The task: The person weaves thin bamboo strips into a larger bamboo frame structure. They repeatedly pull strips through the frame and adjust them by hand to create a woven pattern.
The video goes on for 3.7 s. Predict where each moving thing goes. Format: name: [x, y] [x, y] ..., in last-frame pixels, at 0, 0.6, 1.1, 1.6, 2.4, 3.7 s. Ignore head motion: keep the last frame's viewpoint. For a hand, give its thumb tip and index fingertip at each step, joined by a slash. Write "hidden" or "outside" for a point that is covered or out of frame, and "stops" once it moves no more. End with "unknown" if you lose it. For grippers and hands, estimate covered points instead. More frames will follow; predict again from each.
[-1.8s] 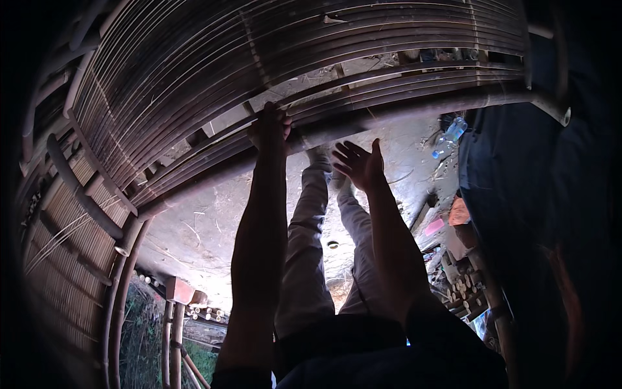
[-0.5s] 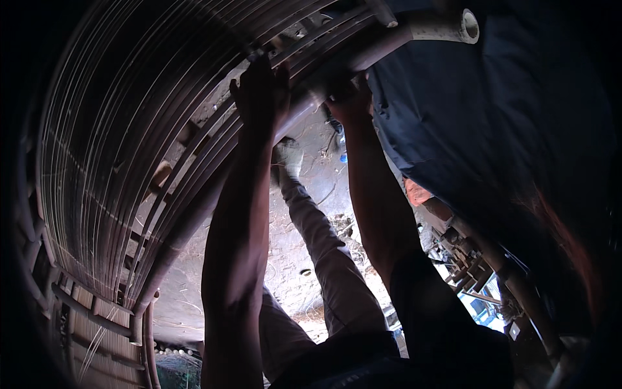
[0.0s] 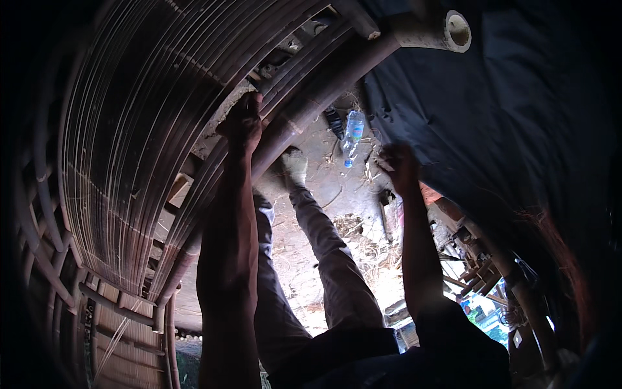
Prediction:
thin reddish binding strip: hidden hidden [312, 74] [360, 48] [338, 45] [339, 70]
left hand: [263, 92]/[266, 95] [276, 94]/[277, 98] [274, 97]/[271, 92] [273, 84]/[261, 87] [274, 94]/[261, 94] [150, 187]/[189, 125]
right hand: [405, 146]/[391, 148] [486, 186]/[487, 186] [305, 73]/[313, 73] [264, 87]/[275, 97] [306, 72]/[308, 66] [277, 134]/[260, 128]

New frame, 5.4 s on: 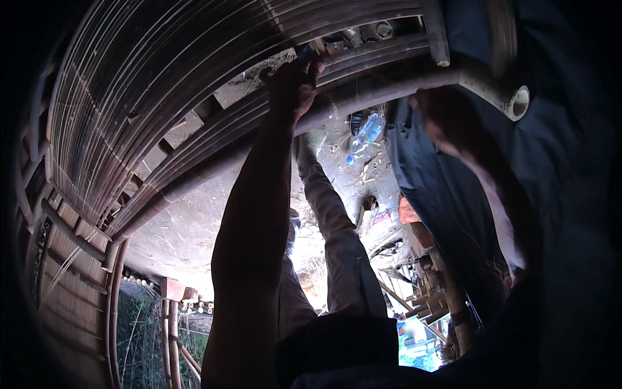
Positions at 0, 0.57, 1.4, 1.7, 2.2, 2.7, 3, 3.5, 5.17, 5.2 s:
long dark bamboo slat: [209, 124] [209, 124] [177, 161] [174, 161] [173, 164] [164, 170] [158, 169] stops
thin reddish binding strip: [389, 88] [336, 92] stops
thin reddish binding strip: hidden hidden [358, 176] [360, 201] [211, 151] [203, 166] [196, 176] [373, 217] [202, 184] [198, 183]
left hand: [322, 64]/[319, 63] [309, 72]/[295, 53] [175, 159]/[179, 155] [177, 159]/[177, 155] [179, 146]/[182, 136] [156, 163]/[163, 157] [92, 246]/[97, 217] [207, 194]/[224, 185] [183, 153]/[188, 147] [183, 153]/[187, 147]
right hand: [427, 99]/[431, 95] [508, 148]/[493, 134] [372, 175]/[375, 176] [343, 140]/[354, 136] [172, 153]/[179, 153] [179, 169]/[186, 160] [152, 211]/[146, 198] [400, 289]/[403, 278] [195, 218]/[202, 214] [189, 218]/[194, 213]

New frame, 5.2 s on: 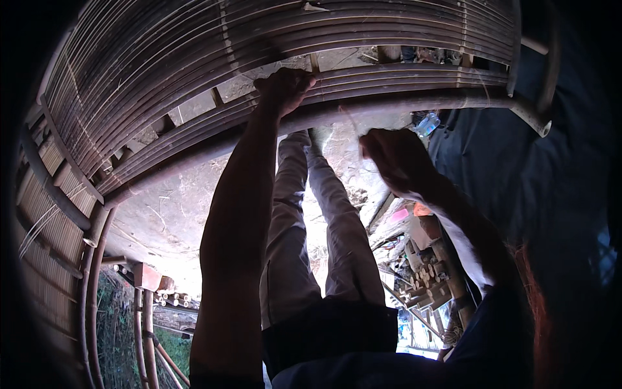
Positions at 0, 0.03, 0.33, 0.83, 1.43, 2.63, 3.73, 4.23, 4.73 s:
thin reddish binding strip: [348, 121] [345, 117] [352, 99] stops
thin reddish binding strip: hidden hidden hidden [265, 128] [265, 128] [225, 126] [246, 175] [225, 163] [276, 139]
left hand: [313, 82]/[308, 81] [314, 82]/[306, 81] [313, 83]/[301, 75] [210, 121]/[204, 112] [219, 115]/[210, 106] [226, 98]/[219, 94] [249, 166]/[243, 157] [238, 180]/[229, 171] [293, 256]/[293, 241]
right hand: [370, 148]/[371, 147] [363, 147]/[365, 143] [418, 116]/[414, 106] [360, 165]/[352, 164] [429, 145]/[423, 147] [229, 102]/[239, 89] [362, 279]/[368, 282] [353, 298]/[362, 285] [271, 152]/[282, 138]

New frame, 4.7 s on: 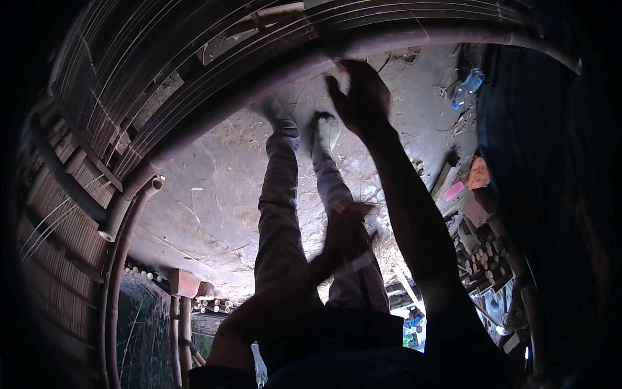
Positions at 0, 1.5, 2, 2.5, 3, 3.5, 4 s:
thin reddish binding strip: [335, 63] [288, 42] [322, 62] [297, 45] [300, 44] [373, 46] [373, 47]
left hand: [364, 224]/[362, 204] [271, 42]/[270, 45] [273, 41]/[268, 41] [271, 42]/[254, 33] [272, 47]/[267, 57] [270, 41]/[264, 41] [272, 53]/[260, 48]
right hand: [330, 80]/[340, 66] [288, 5]/[283, 12] [275, 26]/[275, 31] [286, 23]/[303, 13] [294, 20]/[299, 18] [497, 56]/[494, 42] [502, 65]/[502, 48]

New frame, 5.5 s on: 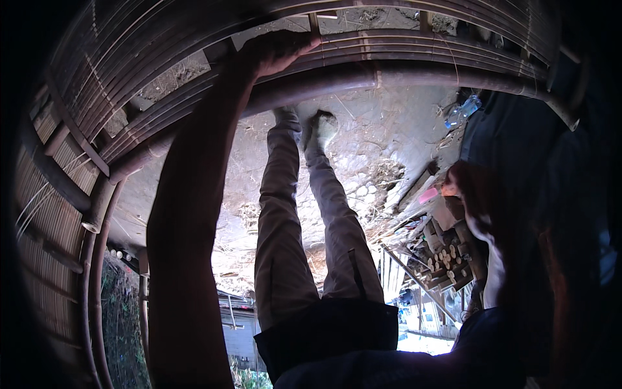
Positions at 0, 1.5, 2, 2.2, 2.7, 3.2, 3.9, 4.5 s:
thin reddish binding strip: hidden hidden hidden [166, 128] [181, 118] [183, 115] [137, 148] [192, 98]
left hand: [326, 42]/[313, 37] [234, 235]/[241, 227] [143, 125]/[128, 116] [146, 109]/[140, 98] [160, 85]/[164, 76] [160, 85]/[164, 83] [87, 189]/[89, 168] [158, 192]/[161, 184]
right hand: [463, 199]/[458, 194] [448, 206]/[451, 203] [410, 96]/[410, 88] [223, 63]/[233, 59] [135, 106]/[143, 104] [141, 102]/[150, 104] [124, 182]/[118, 159] [363, 204]/[368, 212]

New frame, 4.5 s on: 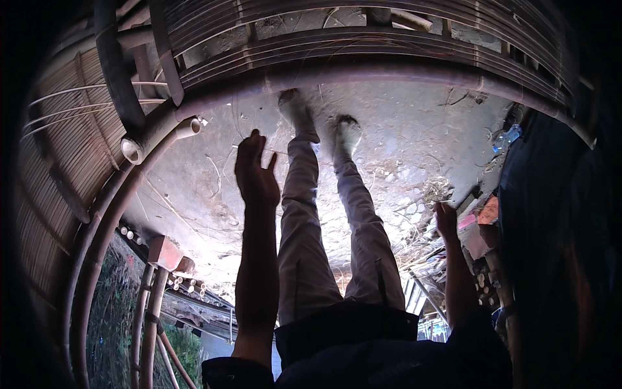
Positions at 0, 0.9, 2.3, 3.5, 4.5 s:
thin reddish binding strip: [267, 83] [272, 86] [292, 74] [294, 66] hidden
left hand: [249, 143]/[253, 136] [376, 269]/[382, 263] [258, 48]/[260, 50] [256, 59]/[254, 61] [283, 22]/[281, 26]
right hand: [436, 202]/[437, 211] [281, 77]/[269, 103] [289, 72]/[303, 58] [318, 16]/[321, 19] [411, 183]/[415, 183]

